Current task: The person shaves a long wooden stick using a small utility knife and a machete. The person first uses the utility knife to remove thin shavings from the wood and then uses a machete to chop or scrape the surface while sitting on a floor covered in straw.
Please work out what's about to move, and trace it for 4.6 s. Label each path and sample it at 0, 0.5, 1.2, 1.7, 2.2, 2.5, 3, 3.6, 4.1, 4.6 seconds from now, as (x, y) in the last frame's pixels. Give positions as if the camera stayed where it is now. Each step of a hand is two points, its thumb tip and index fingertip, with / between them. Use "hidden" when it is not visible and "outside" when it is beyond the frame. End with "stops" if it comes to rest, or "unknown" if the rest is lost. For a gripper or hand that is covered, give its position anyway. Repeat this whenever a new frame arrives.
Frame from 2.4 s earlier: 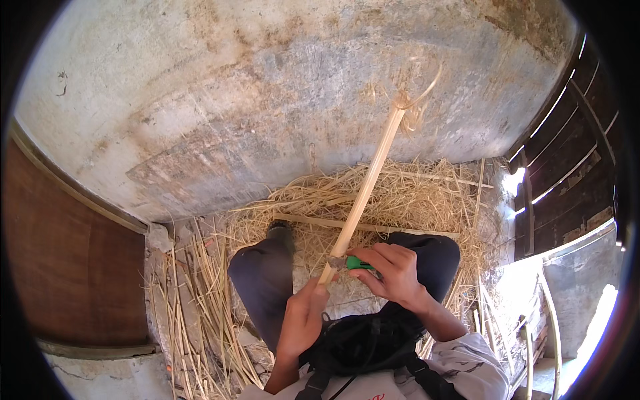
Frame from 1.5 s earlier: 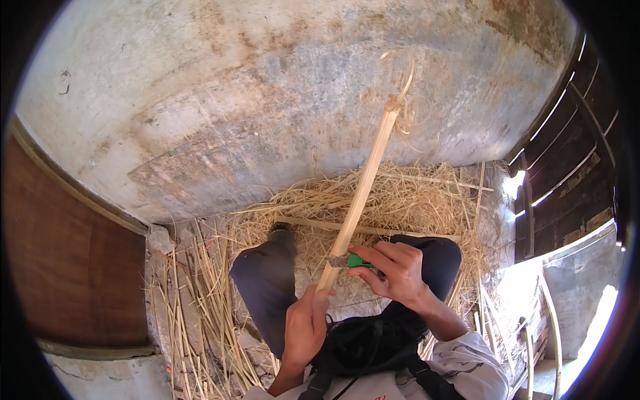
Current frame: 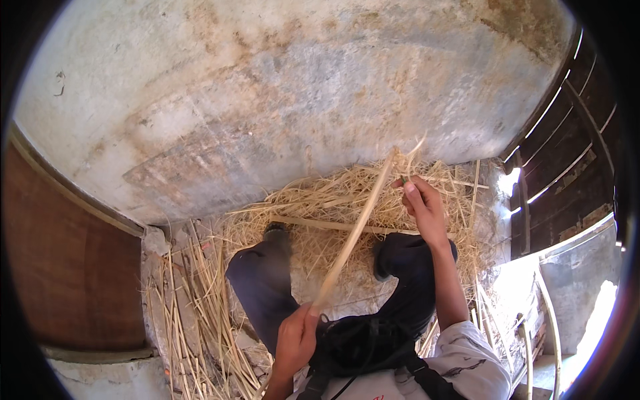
long flat wooden stick: (357, 233) (354, 196) (356, 198) (357, 197) (353, 200) (366, 230) (351, 197) (351, 199) (351, 199) (332, 210)
green utility knife: (408, 183) (352, 269) (351, 267) (352, 266) (350, 265) (428, 178) (354, 270) (350, 266) (352, 264) (398, 219)
left hand: (313, 311)/(318, 309) (317, 292)/(313, 277) (323, 298)/(318, 283) (324, 297)/(320, 281) (324, 297)/(318, 281) (324, 317)/(323, 304) (320, 297)/(317, 281) (324, 299)/(315, 282) (325, 299)/(318, 283) (308, 307)/(304, 289)
right hand: (402, 187)/(396, 186) (346, 278)/(349, 259) (345, 278)/(348, 257) (345, 276)/(351, 254) (344, 274)/(349, 253) (420, 181)/(423, 174) (347, 278)/(350, 260) (343, 276)/(347, 255) (344, 275)/(349, 253) (383, 224)/(388, 213)

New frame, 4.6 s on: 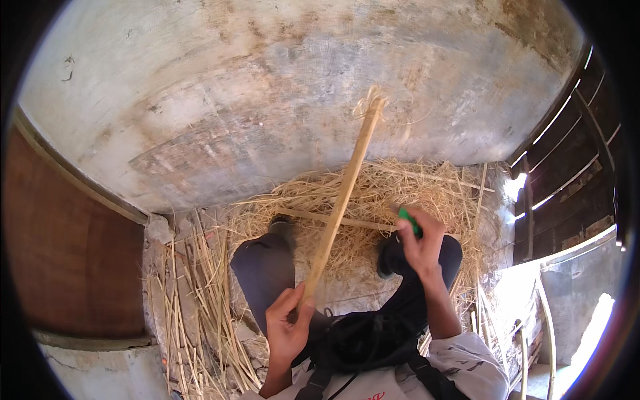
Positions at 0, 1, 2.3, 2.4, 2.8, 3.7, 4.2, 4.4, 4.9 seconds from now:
long flat wooden stick: (341, 204) (369, 205) (357, 232) (357, 232) (352, 235) (334, 207) (360, 203) (369, 201) (367, 185)
green utility knife: (406, 216) (379, 242) (409, 167) (409, 166) (408, 170) (423, 285) (411, 300) stops
left hand: (313, 301)/(309, 282) (327, 307)/(322, 288) (323, 319)/(321, 305) (323, 319)/(321, 305) (317, 313)/(319, 305) (305, 266)/(321, 272) (324, 266)/(344, 276) (326, 269)/(348, 276) (329, 263)/(340, 261)
right hand: (392, 220)/(397, 209) (364, 253)/(373, 232) (399, 169)/(403, 158) (399, 169)/(403, 158) (405, 167)/(395, 176) (417, 288)/(422, 286) (425, 299)/(431, 306) (422, 299)/(428, 307) (436, 291)/(431, 299)

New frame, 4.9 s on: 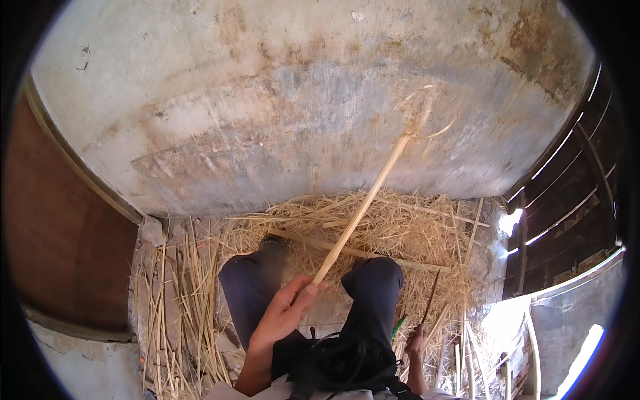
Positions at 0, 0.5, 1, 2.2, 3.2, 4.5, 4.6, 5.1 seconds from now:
long flat wooden stick: (359, 216) (341, 222) (328, 228) (325, 240) (298, 240) (317, 250) (319, 249) (312, 250)
long dark machete: (429, 303) (403, 231) (340, 171) (342, 167) (350, 163) (455, 152) (445, 145) (390, 124)
left hand: (314, 287)/(325, 287) (311, 289)/(307, 290) (295, 299)/(287, 298) (298, 295)/(292, 298) (278, 303)/(280, 314) (287, 318)/(287, 332) (289, 317)/(290, 331) (285, 316)/(294, 317)
right hand: (422, 323)/(416, 330) (413, 279)/(422, 278) (386, 224)/(392, 216) (392, 198)/(390, 189) (395, 221)/(400, 217) (414, 195)/(408, 184) (403, 195)/(398, 179) (366, 193)/(367, 194)

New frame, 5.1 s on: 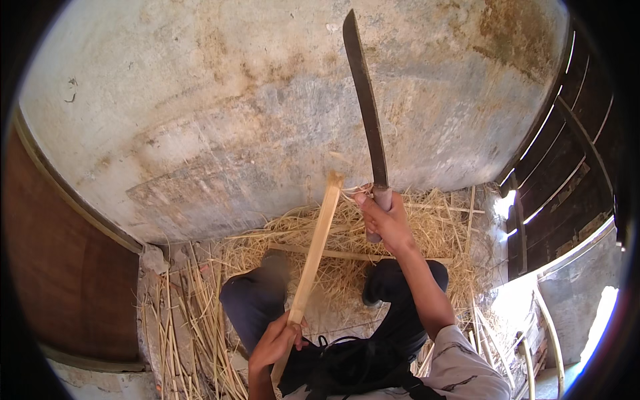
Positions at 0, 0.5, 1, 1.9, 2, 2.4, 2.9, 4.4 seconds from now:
long flat wooden stick: (313, 258) (318, 257) (323, 256) (318, 270) (317, 269) (306, 270) (315, 266) (307, 269)
long dark machete: (372, 128) (382, 113) (303, 231) (304, 212) (288, 261) (405, 134) (296, 258) (306, 205)
left hand: (296, 326)/(305, 326) (321, 291)/(312, 292) (319, 295)/(309, 294) (315, 305)/(307, 299) (312, 303)/(304, 298) (302, 313)/(294, 312) (313, 295)/(303, 298) (305, 301)/(293, 303)
right hand: (357, 196)/(358, 198) (374, 190)/(386, 165) (378, 241)/(374, 234) (375, 231)/(375, 230) (365, 238)/(364, 235) (411, 195)/(411, 193) (356, 269)/(373, 252) (356, 236)/(374, 222)

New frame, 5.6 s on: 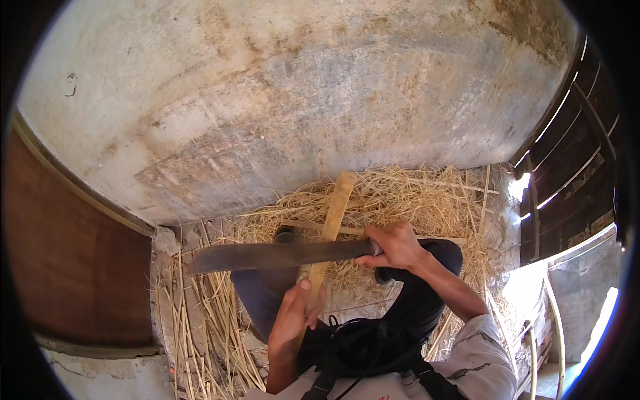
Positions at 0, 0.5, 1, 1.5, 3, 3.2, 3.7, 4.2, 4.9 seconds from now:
long flat wooden stick: (322, 260) (329, 262) (323, 263) (345, 263) (330, 258) (324, 257) (313, 244) (313, 246) (326, 245)
long dark machete: (292, 254) (291, 254) (319, 187) (417, 146) (336, 190) (332, 193) (315, 199) (304, 198) (293, 221)
left hand: (305, 278)/(323, 297) (307, 279)/(317, 310) (303, 288)/(313, 316) (316, 284)/(320, 313) (329, 291)/(321, 298) (321, 286)/(313, 289) (308, 271)/(297, 279) (307, 271)/(298, 279) (314, 276)/(304, 280)
right hand: (355, 262)/(372, 239) (359, 257)/(375, 236) (377, 206)/(392, 199) (400, 201)/(378, 201) (378, 242)/(384, 231) (379, 239)/(386, 229) (372, 225)/(380, 208) (365, 224)/(372, 208) (364, 226)/(372, 210)

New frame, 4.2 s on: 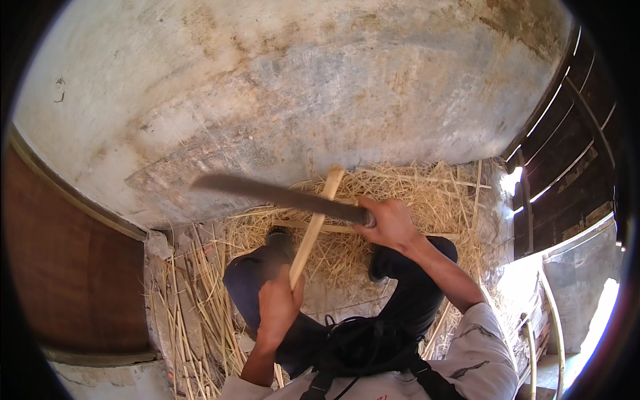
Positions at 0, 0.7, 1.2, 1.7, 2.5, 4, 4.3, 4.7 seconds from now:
long flat wooden stick: (305, 247) (318, 245) (327, 252) (307, 249) (312, 248) (330, 254) (339, 233) (336, 236)
green utility knife: hidden hidden hidden hidden (411, 305) (449, 226) (393, 178) (385, 135)
long dark machete: (295, 199) (284, 222) (334, 138) (385, 148) (440, 265) (436, 290) hidden hidden
left hand: (301, 273)/(291, 281) (307, 277)/(297, 281) (311, 292)/(304, 290) (301, 287)/(298, 294) (318, 287)/(313, 300) (328, 297)/(326, 310) (345, 273)/(328, 274) (335, 313)/(330, 293)
right hand: (357, 223)/(364, 207) (357, 225)/(364, 209) (370, 196)/(377, 187) (412, 198)/(417, 195) (435, 289)/(443, 290) (452, 216)/(444, 218) (362, 197)/(379, 188) (347, 154)/(370, 149)

